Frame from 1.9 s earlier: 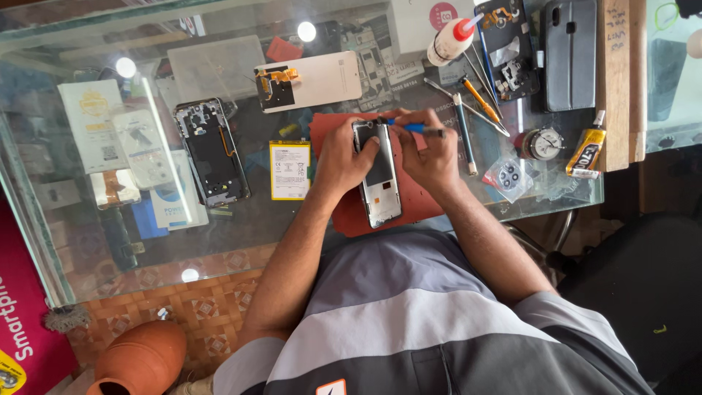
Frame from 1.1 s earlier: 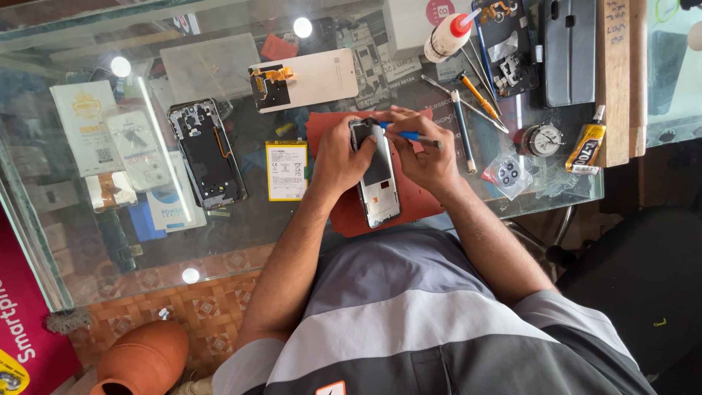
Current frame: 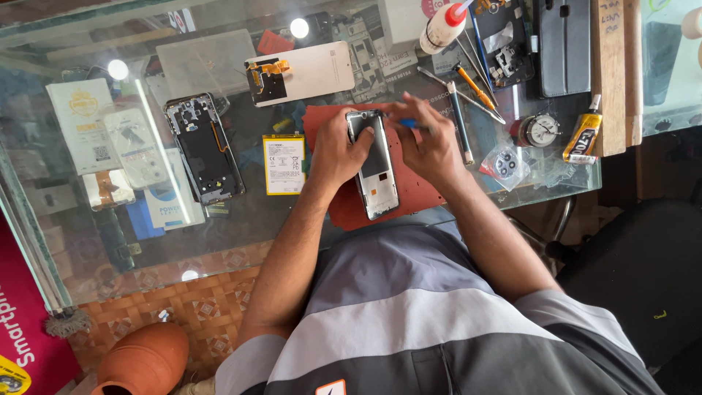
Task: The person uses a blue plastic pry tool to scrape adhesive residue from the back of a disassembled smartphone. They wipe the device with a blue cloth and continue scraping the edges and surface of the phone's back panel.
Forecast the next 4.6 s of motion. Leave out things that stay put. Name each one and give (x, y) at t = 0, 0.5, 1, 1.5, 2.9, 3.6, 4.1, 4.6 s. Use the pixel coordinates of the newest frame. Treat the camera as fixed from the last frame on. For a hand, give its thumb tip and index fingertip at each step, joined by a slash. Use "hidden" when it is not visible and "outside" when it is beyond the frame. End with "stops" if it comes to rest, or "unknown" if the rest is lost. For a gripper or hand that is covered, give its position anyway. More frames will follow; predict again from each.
silver and black phone midframe: (373, 166) (369, 154) (367, 147) (373, 157) (374, 157) (372, 156) (366, 135) (369, 138)
blue pry tool: (408, 123) (454, 191) (432, 200) (433, 130) (415, 128) (425, 169) (439, 187) (410, 219)
left hand: (367, 128)/(363, 117) (361, 122)/(356, 114) (357, 120)/(348, 110) (368, 123)/(360, 113) (368, 122)/(361, 117) (367, 121)/(360, 113) (354, 113)/(346, 103) (356, 118)/(348, 106)
right hand: (397, 123)/(403, 97) (435, 194)/(438, 188) (415, 202)/(413, 195) (416, 129)/(420, 124) (403, 131)/(403, 121) (412, 170)/(412, 162) (428, 189)/(430, 185) (412, 207)/(407, 201)

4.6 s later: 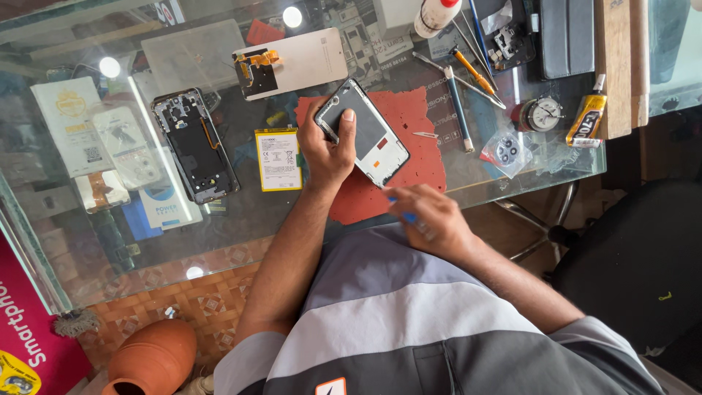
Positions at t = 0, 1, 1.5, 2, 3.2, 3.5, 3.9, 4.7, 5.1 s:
silver and black phone midframe: (362, 133) (373, 151) (370, 150) (372, 147) (363, 131) (340, 130) (340, 141) (366, 159) (365, 158)
blue pry tool: (407, 215) (407, 104) (414, 133) (411, 122) (418, 201) (448, 168) (433, 157) (404, 112) (400, 121)
left hand: (348, 112)/(339, 100) (368, 115)/(361, 109) (365, 113)/(358, 108) (365, 110)/(358, 100) (347, 112)/(336, 96) (297, 119)/(288, 108) (349, 169)/(307, 141) (374, 164)/(345, 130) (374, 165)/(347, 135)
right hand: (409, 202)/(403, 197) (393, 104)/(396, 97) (405, 137)/(406, 128) (399, 125)/(403, 116) (411, 197)/(411, 192) (427, 166)/(435, 161) (416, 157)/(420, 149) (390, 115)/(393, 106) (390, 129)/(392, 120)

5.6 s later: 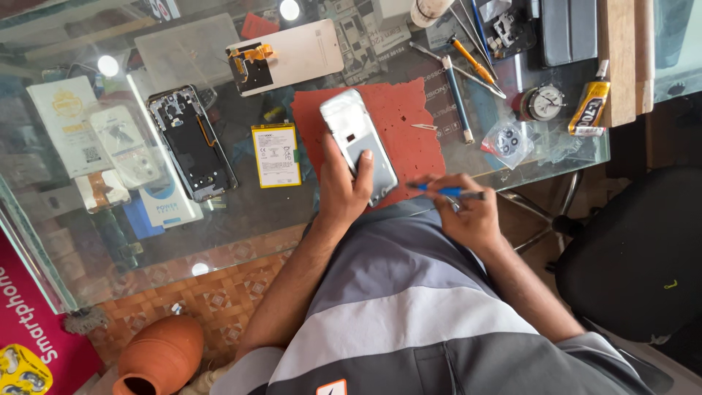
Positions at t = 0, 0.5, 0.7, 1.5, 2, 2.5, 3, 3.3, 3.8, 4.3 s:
silver and black phone midframe: (359, 146) (349, 141) (349, 138) (352, 126) (350, 123) (351, 124) (352, 128) (353, 126) (363, 130) (367, 129)
blue pry tool: (446, 191) (422, 189) (419, 191) (460, 148) (488, 119) stops
thin blue-handled brush: (457, 99) (457, 99) (457, 99) (471, 80) (417, 190) (419, 169) (397, 172) (394, 165) (416, 152) (431, 144)
left hand: (367, 153)/(337, 122) (361, 153)/(330, 130) (363, 152)/(329, 127) (302, 124)/(354, 90) (309, 124)/(356, 94) (310, 126)/(370, 106) (316, 129)/(375, 113) (319, 131)/(371, 112) (359, 138)/(375, 143) (357, 132)/(391, 118)
right hand: (430, 193)/(431, 188) (413, 191)/(411, 182) (411, 194)/(417, 180) (466, 103)/(478, 100) (397, 182)/(394, 175) (393, 169)/(396, 164) (384, 172)/(381, 164) (376, 166)/(371, 157) (391, 154)/(387, 145) (413, 147)/(409, 142)

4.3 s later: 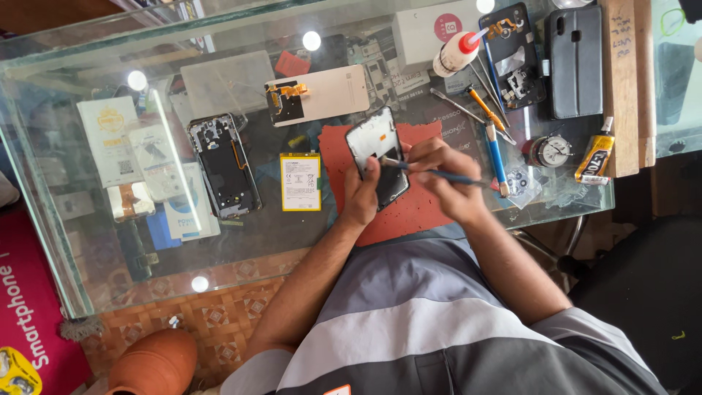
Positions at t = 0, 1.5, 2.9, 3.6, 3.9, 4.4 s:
silver and black phone midframe: (378, 157) (369, 148) (224, 164) (187, 257) (279, 228) (354, 192)
thin blue-handled brush: (437, 173) (455, 189) (438, 125) stops
red work mat: (388, 184) (388, 184) (388, 184) (364, 155) (381, 167) (381, 167)
left hand: (369, 159)/(401, 149) (335, 148)/(385, 132) (204, 202)/(190, 177) (152, 244)/(146, 227) (256, 191)/(257, 182) (351, 153)/(352, 148)
right hand: (420, 175)/(416, 170) (438, 174)/(437, 171) (374, 229)/(370, 207) (413, 192)/(413, 194) (391, 243)/(397, 234) (423, 242)/(435, 246)

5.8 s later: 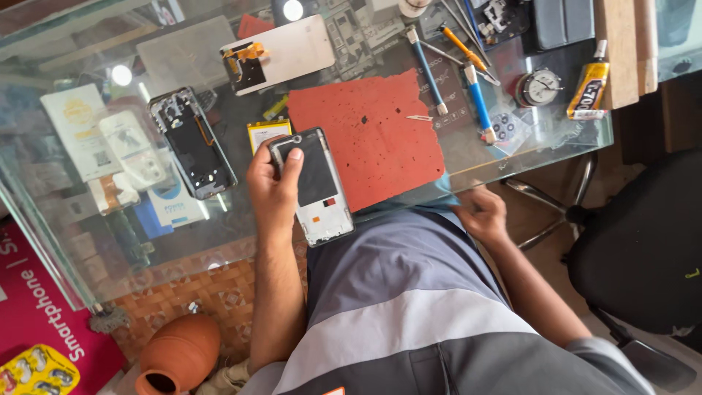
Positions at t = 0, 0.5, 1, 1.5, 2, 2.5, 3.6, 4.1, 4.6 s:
silver and black phone midframe: (311, 187) (366, 192) (362, 190) (364, 189) (369, 190) (365, 182) (365, 169) (358, 173) (345, 158)
blue cloth: (439, 197) (496, 185) (452, 156) (443, 143) (443, 140) (439, 143) (440, 148) (436, 146) (430, 142)
left hand: (297, 152)/(294, 143) (359, 155)/(355, 144) (350, 153)/(347, 139) (350, 150)/(348, 136) (352, 158)/(352, 142) (350, 154)/(346, 140) (357, 155)/(353, 135) (344, 140)/(340, 124) (318, 142)/(301, 125)
right hand: (452, 203)/(459, 198) (425, 173)/(441, 167) (370, 158)/(360, 145) (369, 152)/(365, 143) (372, 161)/(369, 149) (387, 159)/(383, 160) (378, 152)/(375, 143) (366, 140)/(368, 130) (343, 147)/(340, 140)

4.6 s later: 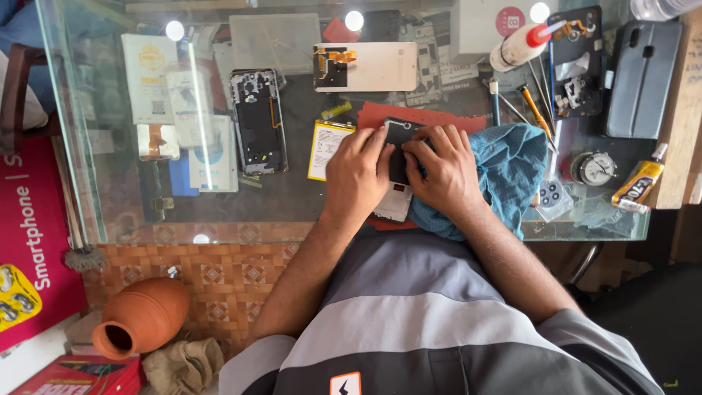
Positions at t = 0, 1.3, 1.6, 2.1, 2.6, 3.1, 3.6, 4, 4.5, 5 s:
blue cloth: (490, 178) (490, 178) (492, 176) (491, 176) (490, 175) (493, 177) (494, 173) (491, 173) (497, 178) (518, 185)
black phone chassis with orange flex cable: (258, 121) (241, 110) (238, 107) (231, 103) (247, 112) stops
left hand: (388, 144)/(380, 123) (259, 135)/(234, 125) (257, 133)/(232, 122) (245, 127)/(223, 119) (276, 133)/(234, 124) (402, 148)/(367, 106) (415, 137)/(406, 137) stops
right hand: (410, 156)/(411, 149) (409, 153)/(410, 147) (409, 153)/(411, 147) (410, 153)/(411, 147) (408, 153)/(410, 146) (438, 159)/(447, 135) (433, 153)/(427, 128) (420, 153)/(422, 129) (427, 157)/(427, 130) (428, 169)/(445, 143)

